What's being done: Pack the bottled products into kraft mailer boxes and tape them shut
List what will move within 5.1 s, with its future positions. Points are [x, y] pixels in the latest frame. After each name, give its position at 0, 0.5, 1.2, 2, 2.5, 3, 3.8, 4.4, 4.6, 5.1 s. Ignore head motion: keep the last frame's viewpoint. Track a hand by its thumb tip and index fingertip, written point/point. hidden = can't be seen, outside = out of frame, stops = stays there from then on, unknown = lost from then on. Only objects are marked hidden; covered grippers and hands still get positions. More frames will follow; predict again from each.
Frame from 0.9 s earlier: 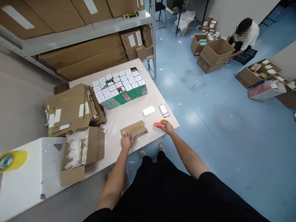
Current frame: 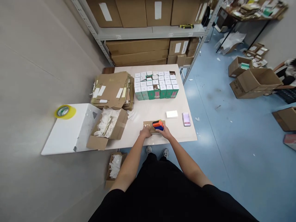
small kraft mailer box: [152, 128] [153, 129] [153, 129] [153, 129] [153, 129] [153, 129] [157, 128] [159, 127] [156, 127] [147, 126]
orange and blue tape dispenser: [158, 125] [155, 126] [154, 125] [158, 126] [158, 126] [157, 125] [162, 126] [180, 126] [175, 127] [150, 125]
left hand: [151, 135]/[151, 127] [151, 119]/[153, 121] [148, 119]/[149, 121] [139, 126]/[139, 128] [145, 127]/[145, 128] [143, 126]/[144, 127] [148, 126]/[149, 127] [151, 125]/[151, 127] [147, 125]/[147, 126] [136, 122]/[138, 123]
right hand: [157, 129]/[160, 122] [154, 130]/[156, 124] [155, 127]/[158, 126] [156, 127]/[162, 127] [156, 127]/[160, 127] [157, 125]/[162, 126] [159, 126]/[165, 124] [176, 126]/[182, 125] [172, 126]/[178, 128] [149, 124]/[156, 125]

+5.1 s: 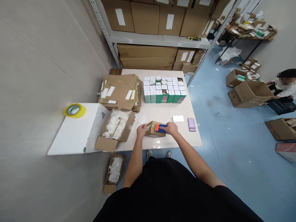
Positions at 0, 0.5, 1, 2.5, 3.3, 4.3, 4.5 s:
small kraft mailer box: [156, 129] [152, 130] [168, 129] [163, 130] [166, 129] [151, 128] [150, 128]
orange and blue tape dispenser: [161, 128] [154, 127] [170, 127] [164, 129] [187, 132] [151, 127] [156, 126]
left hand: [146, 124]/[147, 126] [147, 124]/[147, 129] [162, 124]/[162, 128] [156, 127]/[156, 128] [157, 127]/[158, 127] [145, 124]/[146, 125] [143, 125]/[145, 125]
right hand: [160, 127]/[166, 128] [152, 127]/[158, 124] [169, 127]/[175, 125] [162, 128]/[167, 127] [186, 131]/[190, 132] [149, 127]/[155, 123] [154, 127]/[160, 124]

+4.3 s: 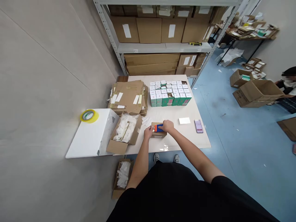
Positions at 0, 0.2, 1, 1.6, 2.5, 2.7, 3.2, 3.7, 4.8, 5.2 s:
small kraft mailer box: [159, 130] [158, 130] [157, 129] [157, 129] [165, 125] [165, 124] [166, 126] stops
orange and blue tape dispenser: [160, 128] [164, 128] [181, 136] [191, 135] stops
left hand: [153, 126]/[154, 127] [151, 127]/[153, 128] [151, 127]/[152, 127] [151, 127]/[151, 127] [161, 134]/[160, 126] [163, 132]/[163, 126] [168, 131]/[167, 128] [175, 120]/[175, 118] [184, 116]/[185, 115] [177, 114]/[178, 114]
right hand: [158, 128]/[163, 125] [162, 128]/[168, 125] [179, 136]/[181, 136] [177, 133]/[177, 130] [175, 128]/[175, 127] [178, 126]/[179, 122] [188, 119]/[191, 118] [186, 121]/[188, 119] [191, 117]/[189, 113] [186, 116]/[188, 117]

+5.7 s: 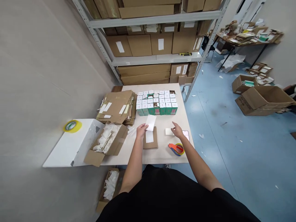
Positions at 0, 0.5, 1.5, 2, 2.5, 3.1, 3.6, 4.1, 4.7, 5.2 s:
white shipping label: [151, 123] [152, 122] [151, 121] [151, 122] [153, 129] stops
left hand: [148, 125]/[147, 125] [152, 126]/[150, 126] [151, 126]/[149, 126] [151, 126]/[149, 125] [157, 130]/[157, 128] [157, 130]/[158, 129] [157, 130]/[159, 129] [156, 128]/[156, 128] [158, 129]/[158, 127] [154, 128]/[155, 128]
right hand: [171, 129]/[170, 124] [160, 129]/[160, 129] [159, 130]/[159, 130] [159, 129]/[159, 130] [157, 129]/[157, 130] [157, 129]/[157, 130] [158, 128]/[158, 130] [158, 130]/[159, 131] stops

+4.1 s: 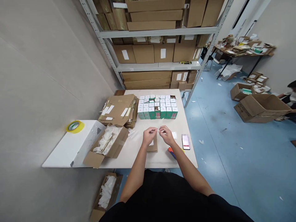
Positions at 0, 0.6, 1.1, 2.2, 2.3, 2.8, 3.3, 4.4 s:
white shipping label: [155, 130] [156, 130] [155, 131] [119, 141] [111, 147] [52, 209] outside [37, 210]
label backing paper: hidden hidden [159, 131] [150, 136] [143, 140] [81, 178] [73, 206] hidden
left hand: [157, 130]/[157, 130] [159, 130]/[159, 129] [156, 130]/[156, 130] [119, 143]/[121, 143] [111, 149]/[112, 149] [48, 215]/[51, 214] outside [44, 216]/[47, 214]
right hand: [160, 131]/[160, 133] [160, 130]/[160, 132] [160, 131]/[161, 133] [153, 135]/[154, 136] [145, 139]/[147, 138] [82, 182]/[87, 180] [76, 206]/[77, 206] [34, 214]/[44, 214]

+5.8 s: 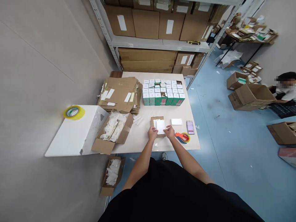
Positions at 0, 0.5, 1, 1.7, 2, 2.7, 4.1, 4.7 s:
small kraft mailer box: [157, 126] [157, 126] [157, 126] [158, 126] [158, 127] [147, 127] outside outside
left hand: [157, 131]/[155, 130] [158, 134]/[158, 132] [158, 134]/[158, 132] [158, 133]/[157, 130] [162, 135]/[161, 128] [148, 136]/[142, 126] outside outside
right hand: [164, 130]/[166, 128] [165, 133]/[168, 132] [165, 132]/[167, 131] [165, 133]/[168, 132] [164, 132]/[164, 131] [151, 134]/[152, 127] outside outside

